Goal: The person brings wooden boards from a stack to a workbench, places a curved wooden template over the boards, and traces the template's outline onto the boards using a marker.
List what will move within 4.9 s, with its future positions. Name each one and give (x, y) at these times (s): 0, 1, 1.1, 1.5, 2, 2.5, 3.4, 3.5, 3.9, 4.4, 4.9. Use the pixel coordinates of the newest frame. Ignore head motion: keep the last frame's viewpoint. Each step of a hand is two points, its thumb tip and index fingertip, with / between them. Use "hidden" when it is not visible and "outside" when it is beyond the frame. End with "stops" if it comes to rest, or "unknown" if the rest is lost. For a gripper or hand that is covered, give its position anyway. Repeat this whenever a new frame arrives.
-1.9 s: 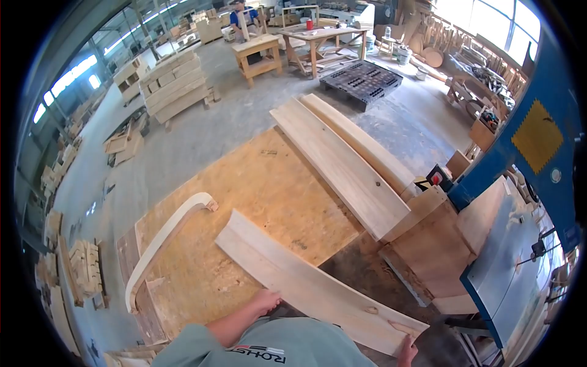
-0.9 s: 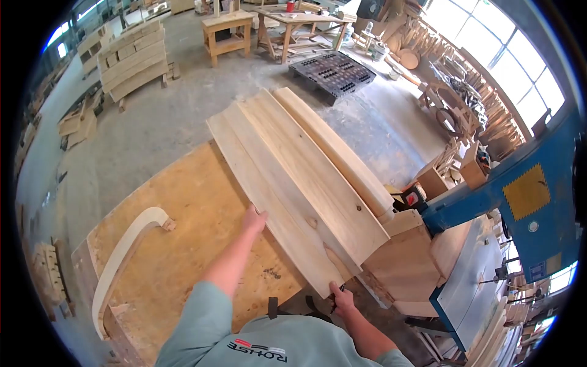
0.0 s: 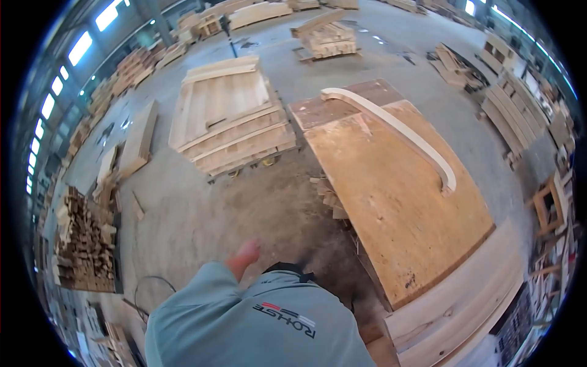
pale straight-grained wooden board: (220, 70) (220, 70) (220, 70) (220, 70) (220, 70) (220, 70) (222, 75) (222, 76) (220, 74) (225, 97) (234, 132)
black marker: hidden hidden hidden (257, 117) (274, 92) (263, 62) (244, 79) (244, 81) (241, 82) (253, 122) (261, 163)
left hand: (262, 249)/(259, 250) (199, 230)/(199, 234) (201, 231)/(203, 234) (204, 194)/(206, 199) (201, 159)/(202, 167) (225, 160)/(225, 167) (227, 150)/(228, 156) (224, 153)/(225, 160) (205, 171)/(205, 177) (206, 124)/(206, 131) (222, 116)/(230, 122)
right hand: (360, 334)/(356, 338) (320, 245)/(325, 247) (317, 220)/(319, 224) (254, 118)/(259, 122) (269, 94)/(271, 97) (260, 63)/(265, 63) (239, 81)/(246, 82) (238, 83)/(244, 84) (233, 84)/(238, 87) (243, 124)/(250, 124) (248, 161)/(262, 163)

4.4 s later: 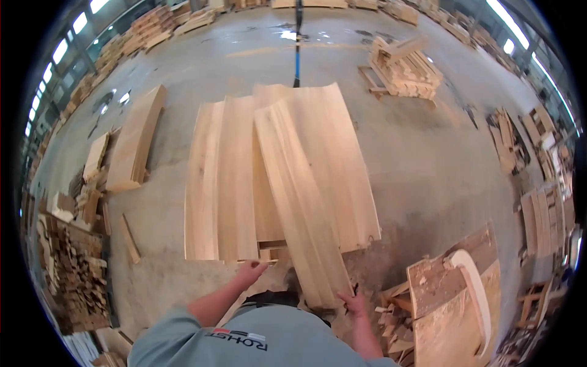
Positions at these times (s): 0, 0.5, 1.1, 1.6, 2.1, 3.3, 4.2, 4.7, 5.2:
pale straight-grained wooden board: (298, 202) (314, 291) (344, 352) (378, 355) (399, 352) (421, 340) (426, 345) stops
curved wooden template: (479, 294) (479, 294) (479, 294) (479, 294) (479, 294) (479, 294) (473, 297) (489, 302) (493, 322)
black marker: (354, 292) outside outside outside outside outside outside outside outside
left hand: (265, 265)/(262, 268) (298, 260)/(307, 263) (368, 351)/(367, 340) (363, 349)/(378, 334) (404, 336)/(405, 339) (420, 352)/(413, 354) (474, 296)/(481, 286) (491, 295)/(501, 286) (489, 315)/(503, 305)
right hand: (339, 293)/(345, 283) outside/(365, 364) outside outside outside outside outside outside outside

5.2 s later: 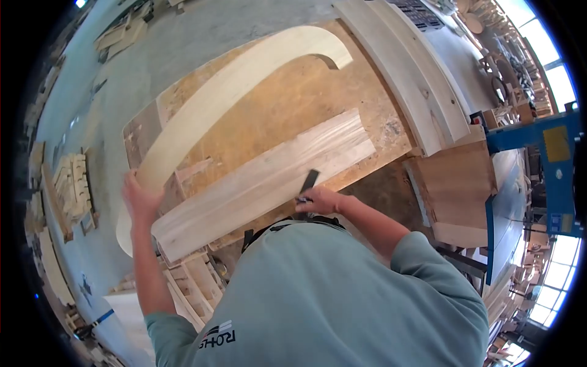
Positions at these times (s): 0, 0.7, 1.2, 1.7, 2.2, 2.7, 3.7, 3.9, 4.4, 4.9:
curved wooden template: (206, 103) (274, 188) (252, 178) (234, 182) (231, 184) (238, 195) (237, 201) (237, 202) (236, 202) (250, 196)
black marker: (302, 200) (385, 168) (380, 149) (380, 147) (381, 143) (393, 156) (391, 164) stops
left hand: (157, 187)/(137, 169) (222, 237)/(207, 217) (220, 215)/(205, 193) (199, 221)/(177, 215) (170, 254)/(167, 256) (174, 261)/(171, 260) (182, 268)/(175, 263) (179, 267)/(177, 263) stops
right hand: (301, 208)/(302, 201) (375, 171)/(378, 166) (374, 157)/(375, 148) (366, 155)/(373, 142) (368, 155)/(374, 144) (377, 166)/(384, 155) (378, 175)/(385, 168) (377, 171)/(384, 169) (380, 168)/(386, 173) (383, 169)/(386, 176)

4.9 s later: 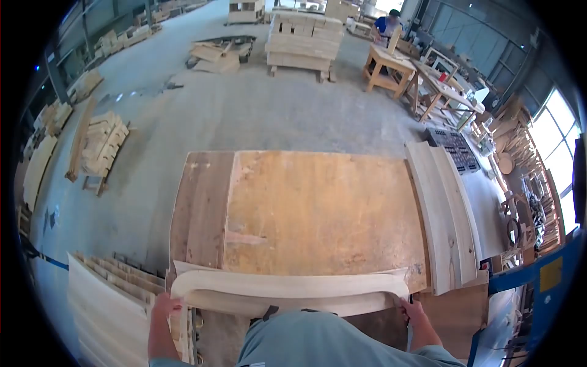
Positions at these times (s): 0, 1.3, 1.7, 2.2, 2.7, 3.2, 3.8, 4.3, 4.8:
curved wooden template: (289, 286) (300, 286) (303, 286) (308, 287) (334, 285) (343, 284) (337, 285) (343, 284) (350, 283)
left hand: (181, 302)/(179, 300) (204, 295)/(187, 270) (284, 298)/(289, 273) (286, 295)/(287, 279) (291, 297)/(293, 277) stops

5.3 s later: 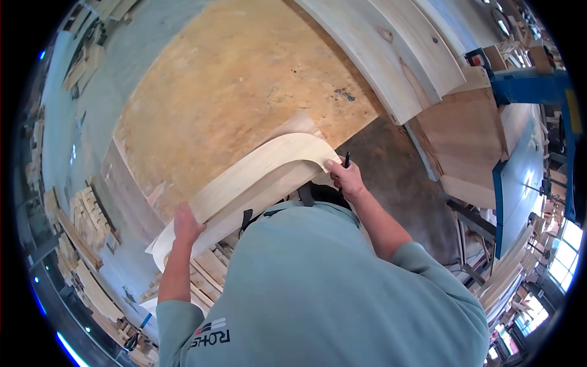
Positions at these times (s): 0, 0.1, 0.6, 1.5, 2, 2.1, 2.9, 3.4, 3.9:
curved wooden template: (231, 181) (229, 182) (223, 189) (227, 187) (206, 205) (204, 206) (194, 211) stops
black marker: (347, 161) (346, 161) (344, 161) (336, 184) (333, 183) (334, 185) (339, 172) stops
left hand: (204, 224)/(189, 205) (203, 224)/(189, 205) (205, 223)/(187, 202) (203, 224)/(192, 206) (202, 222)/(180, 208) (201, 225)/(178, 214) (159, 256)/(169, 263) (158, 246)/(170, 266) (161, 248)/(171, 263)
right hand: (327, 163)/(326, 162) (327, 162)/(326, 162) (329, 161)/(333, 166) (330, 163)/(328, 160) (329, 157)/(325, 164) (330, 156)/(326, 165) (338, 147)/(331, 158) stops

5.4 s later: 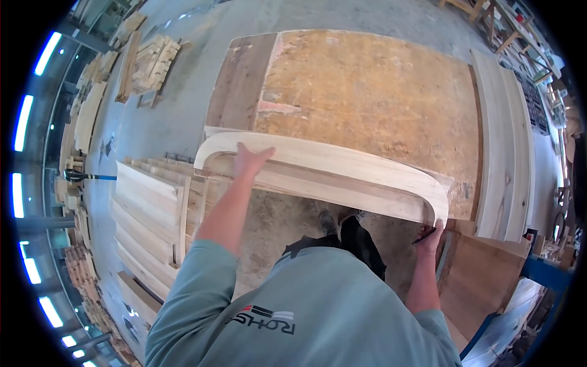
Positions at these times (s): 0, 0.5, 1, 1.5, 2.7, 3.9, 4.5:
curved wooden template: (326, 159) (329, 160) (336, 162) (345, 165) (337, 169) (360, 170) (360, 173)
black marker: (424, 236) (424, 237) (422, 240) (424, 240) (472, 223) (443, 227) hidden
left hand: (270, 151)/(238, 146) (282, 153)/(239, 145) (288, 156)/(260, 155) (303, 163)/(257, 154) stops
right hand: (440, 219)/(430, 219) (439, 220)/(429, 220) (434, 224)/(425, 223) (434, 224)/(427, 223) (472, 214)/(470, 217) (435, 228)/(431, 235) (434, 225)/(430, 227)

